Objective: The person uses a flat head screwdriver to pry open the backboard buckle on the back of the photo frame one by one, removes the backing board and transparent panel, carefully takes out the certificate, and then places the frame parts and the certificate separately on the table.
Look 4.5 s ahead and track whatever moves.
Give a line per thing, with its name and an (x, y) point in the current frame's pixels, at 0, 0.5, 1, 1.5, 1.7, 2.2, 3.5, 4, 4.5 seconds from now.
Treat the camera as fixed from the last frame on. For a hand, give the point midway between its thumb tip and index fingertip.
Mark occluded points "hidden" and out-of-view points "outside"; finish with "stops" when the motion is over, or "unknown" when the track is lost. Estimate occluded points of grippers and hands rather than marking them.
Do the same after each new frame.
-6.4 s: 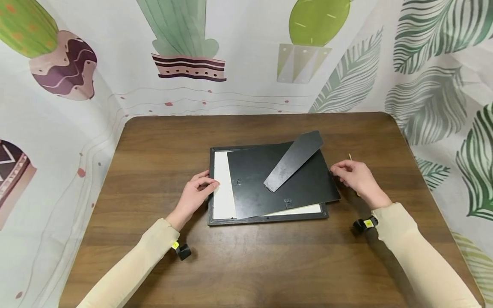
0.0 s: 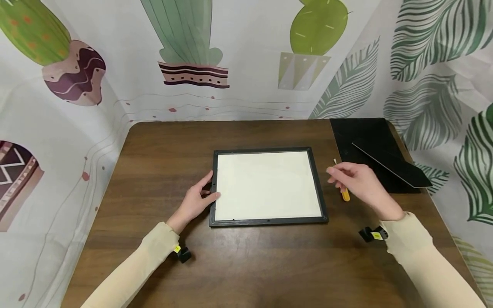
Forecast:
black photo frame: (267, 186) (264, 190) (265, 193) (269, 198) stops
left hand: (216, 182) (216, 185) (216, 189) stops
right hand: (330, 174) (274, 184) (238, 198) (230, 203) (228, 207) (226, 209) (235, 197) (244, 200) (277, 204)

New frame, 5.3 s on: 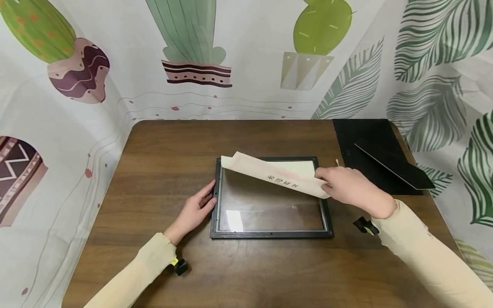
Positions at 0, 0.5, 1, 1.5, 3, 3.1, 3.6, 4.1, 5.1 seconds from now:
cream paper certificate: (275, 175) (282, 155) (284, 147) (288, 133) (273, 141) stops
right hand: (321, 186) (333, 166) (342, 144) (340, 103) (312, 129) (312, 129) (309, 129) (303, 137) (302, 142)

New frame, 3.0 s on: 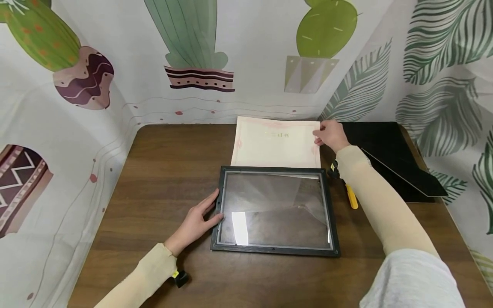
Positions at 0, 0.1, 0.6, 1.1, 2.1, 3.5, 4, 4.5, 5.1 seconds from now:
left hand: (221, 203) (221, 203) (220, 205) (220, 205) (219, 208) (219, 216) (219, 218) (217, 217) (219, 214)
right hand: (317, 132) (317, 133) (314, 132) (308, 141) (307, 146) (329, 204) stops

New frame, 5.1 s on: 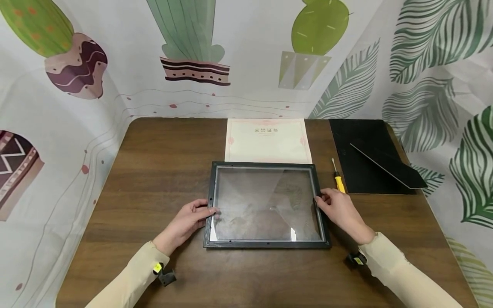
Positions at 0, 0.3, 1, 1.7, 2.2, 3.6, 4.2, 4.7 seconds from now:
transparent panel: (267, 203) (267, 202) (267, 203) (267, 203) (267, 203) (269, 205) (282, 204) (299, 199)
right hand: (320, 197) (320, 197) (321, 197) (323, 197) (324, 203) (321, 206) (334, 200) (352, 187)

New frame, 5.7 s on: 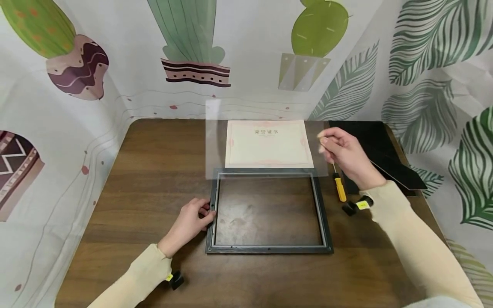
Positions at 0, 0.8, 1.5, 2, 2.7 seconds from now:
transparent panel: (266, 139) (191, 144) (187, 146) stops
right hand: (321, 139) (237, 136) (224, 144) stops

